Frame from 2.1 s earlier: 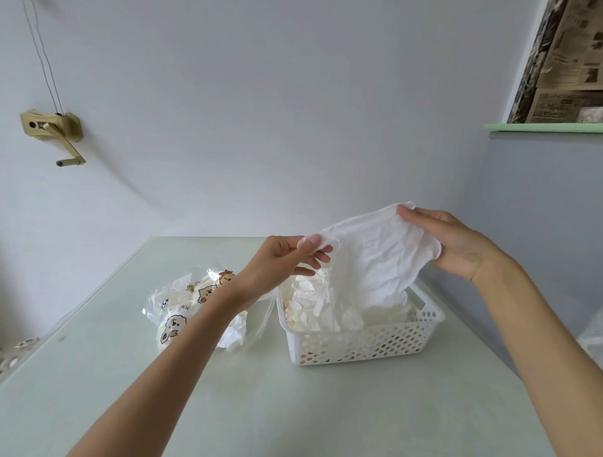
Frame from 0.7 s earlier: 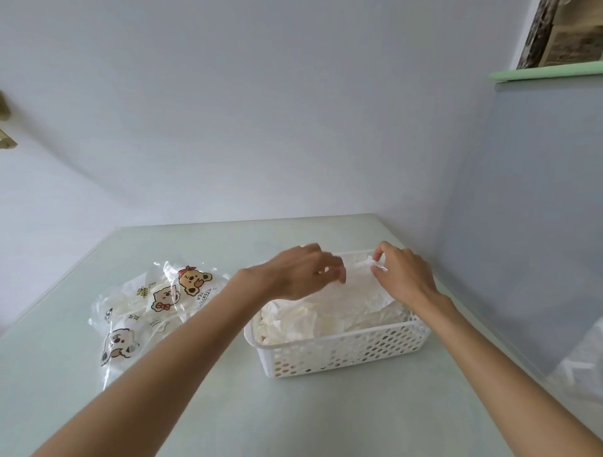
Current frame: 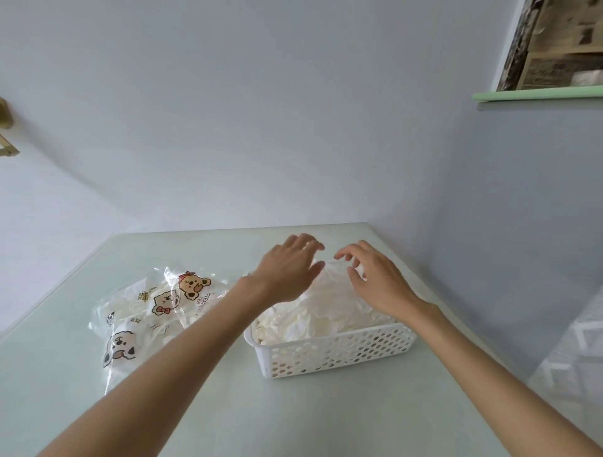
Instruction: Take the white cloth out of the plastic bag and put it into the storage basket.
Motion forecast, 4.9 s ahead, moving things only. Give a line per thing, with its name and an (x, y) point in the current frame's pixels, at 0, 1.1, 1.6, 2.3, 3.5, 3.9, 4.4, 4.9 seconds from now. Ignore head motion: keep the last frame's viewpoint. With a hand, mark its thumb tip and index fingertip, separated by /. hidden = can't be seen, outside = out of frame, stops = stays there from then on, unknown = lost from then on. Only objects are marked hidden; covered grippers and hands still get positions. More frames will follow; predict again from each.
clear plastic bag with cartoon bears: (155, 318) (155, 318) (155, 318) (149, 323) (142, 324) stops
thin white glove-like cloth: (332, 297) (335, 298) (346, 309) stops
thin white glove-like cloth: hidden hidden hidden (175, 343) (215, 323) (235, 314) (280, 287) (297, 292)
left hand: (325, 260)/(322, 241) (334, 324)/(307, 269) (171, 338)/(159, 306) (149, 318)/(156, 341) (180, 320)/(189, 333) (172, 261)/(183, 279) (271, 221)/(271, 226) (318, 218)/(302, 253)
right hand: (349, 266)/(335, 251) (370, 291)/(353, 281) (236, 321)/(217, 323) (187, 337)/(191, 338) (228, 269)/(222, 279) (246, 266)/(246, 278) (293, 227)/(292, 239) (325, 254)/(321, 227)

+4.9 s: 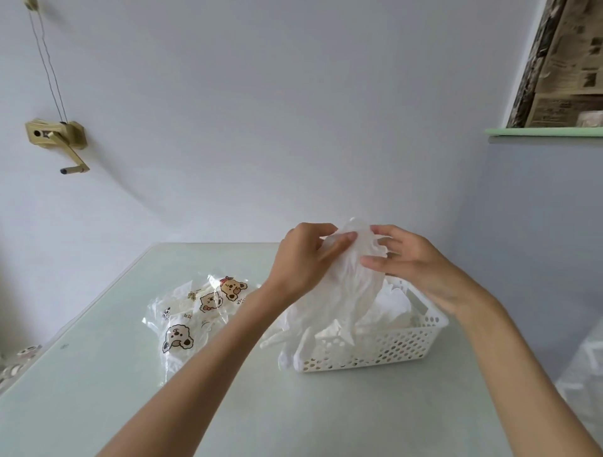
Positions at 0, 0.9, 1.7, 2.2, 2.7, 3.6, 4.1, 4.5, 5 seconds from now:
thin white glove-like cloth: (337, 287) (357, 267) (350, 275) (352, 299) (349, 303) stops
left hand: (353, 231)/(340, 258) (319, 255)/(323, 271) (311, 240)/(315, 246) (325, 276)/(324, 267) (349, 307)/(338, 275) (275, 308)/(247, 262) (191, 317)/(194, 322) (173, 325)/(189, 330) (203, 355)/(209, 309)
right hand: (359, 260)/(355, 238) (399, 229)/(391, 240) (391, 248)/(410, 268) (387, 280)/(393, 277) (372, 308)/(355, 291) (363, 272)/(343, 266) (240, 308)/(235, 304) (225, 339)/(225, 333) (217, 347)/(223, 362)

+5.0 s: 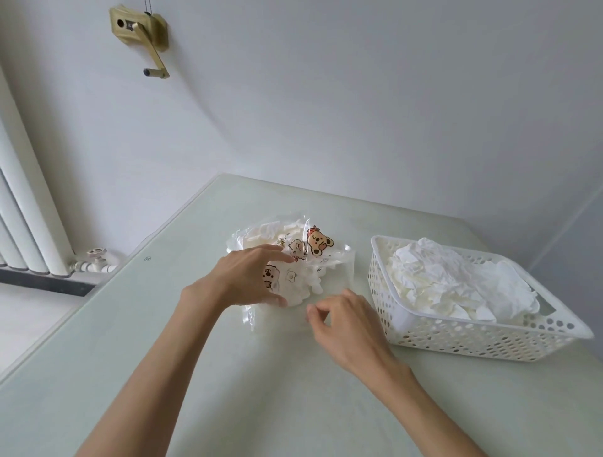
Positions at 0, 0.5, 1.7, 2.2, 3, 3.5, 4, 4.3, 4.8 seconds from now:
thin white glove-like cloth: hidden hidden (309, 288) (315, 283) (339, 254) (354, 223) (444, 257) (486, 273) (530, 268)
left hand: (291, 301)/(297, 254) (300, 303)/(299, 249) (291, 291)/(294, 265) (300, 297)/(295, 258) (298, 303)/(304, 273) (302, 242)/(313, 225) (399, 209)/(405, 232) (488, 183)/(486, 215) (522, 191)/(491, 209)
right hand: (311, 297)/(311, 313) (297, 291)/(306, 294) (309, 279)/(313, 283) (324, 273)/(321, 277) (361, 215)/(361, 222) (387, 184)/(381, 197) (500, 212)/(482, 224) (530, 244)/(504, 196) (561, 196)/(535, 205)

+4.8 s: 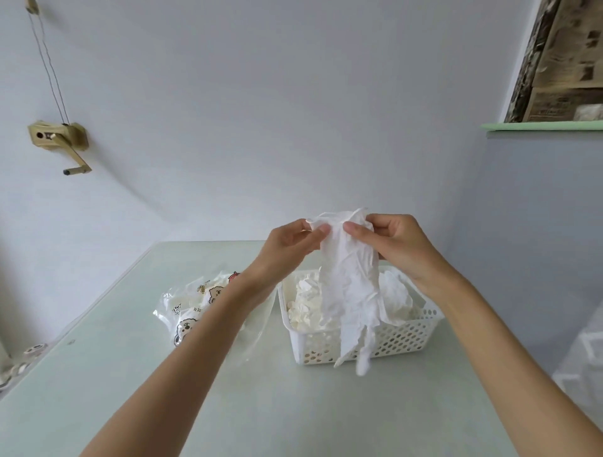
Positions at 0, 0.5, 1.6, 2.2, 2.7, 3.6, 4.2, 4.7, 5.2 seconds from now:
thin white glove-like cloth: (351, 278) (316, 283) (369, 262) (346, 285) (368, 296) (353, 291) (356, 299) (332, 294) (332, 294)
left hand: (328, 225)/(326, 239) (341, 220)/(329, 227) (324, 254)/(334, 265) (309, 255)/(322, 257) (367, 260)/(374, 265) (368, 316)/(349, 272) (354, 328)/(330, 284) (257, 288)/(249, 272) (199, 318)/(197, 336)
right hand: (345, 225)/(343, 233) (351, 246)/(351, 203) (400, 207)/(400, 215) (381, 261)/(381, 270) (384, 267)/(385, 263) (368, 296)/(361, 277) (376, 307)/(370, 287) (329, 272)/(317, 273) (218, 315)/(220, 312)

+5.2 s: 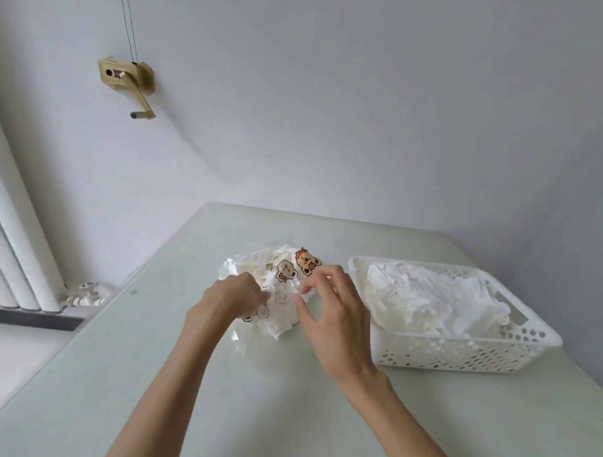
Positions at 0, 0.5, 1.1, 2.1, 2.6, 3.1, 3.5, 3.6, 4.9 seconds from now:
thin white glove-like cloth: hidden (287, 321) (298, 311) (299, 301) (330, 299) (374, 308) (473, 321) (486, 327) (437, 274)
left hand: (266, 292)/(261, 310) (273, 289)/(268, 308) (279, 311)/(259, 288) (316, 257)/(317, 260) (345, 274)/(338, 239) (377, 266)/(364, 292) (457, 273)/(443, 299) (474, 260)/(442, 290) (406, 219)/(407, 228)
right hand: (297, 295)/(302, 292) (288, 318)/(293, 323) (317, 301)/(321, 307) (323, 276)/(325, 253) (353, 263)/(341, 262) (406, 280)/(405, 274) (517, 268)/(500, 266) (536, 270)/(519, 271) (485, 225)/(479, 222)

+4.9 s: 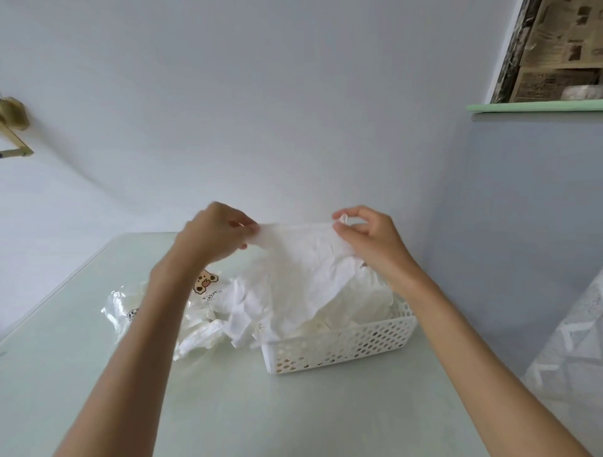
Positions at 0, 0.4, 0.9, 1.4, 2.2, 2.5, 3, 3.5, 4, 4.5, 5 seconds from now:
clear plastic bag with cartoon bears: (179, 316) (179, 316) (179, 316) (179, 316) (179, 316) (165, 312) (156, 311) stops
thin white glove-like cloth: (294, 275) (329, 283) (337, 295) (326, 297) (320, 296) stops
thin white glove-like cloth: hidden hidden hidden hidden (181, 340) (186, 334) (179, 323) (236, 268) (297, 265) (331, 268) (341, 255)
left hand: (263, 228)/(265, 236) (308, 245)/(309, 246) (336, 303)/(315, 266) (332, 327)/(301, 275) (171, 314)/(182, 324) (175, 368)/(185, 303) (179, 351)/(188, 303) (184, 257)/(198, 281) (234, 242)/(245, 230) (329, 259)/(325, 263) (326, 237)/(328, 258)
right hand: (335, 221)/(330, 219) (366, 253)/(369, 253) (352, 269)/(361, 256) (346, 296)/(347, 274) (185, 315)/(198, 324) (213, 341)/(205, 337) (198, 297)/(198, 304) (266, 252)/(261, 259) (333, 225)/(326, 236) (333, 225)/(338, 223) (380, 188)/(377, 201)

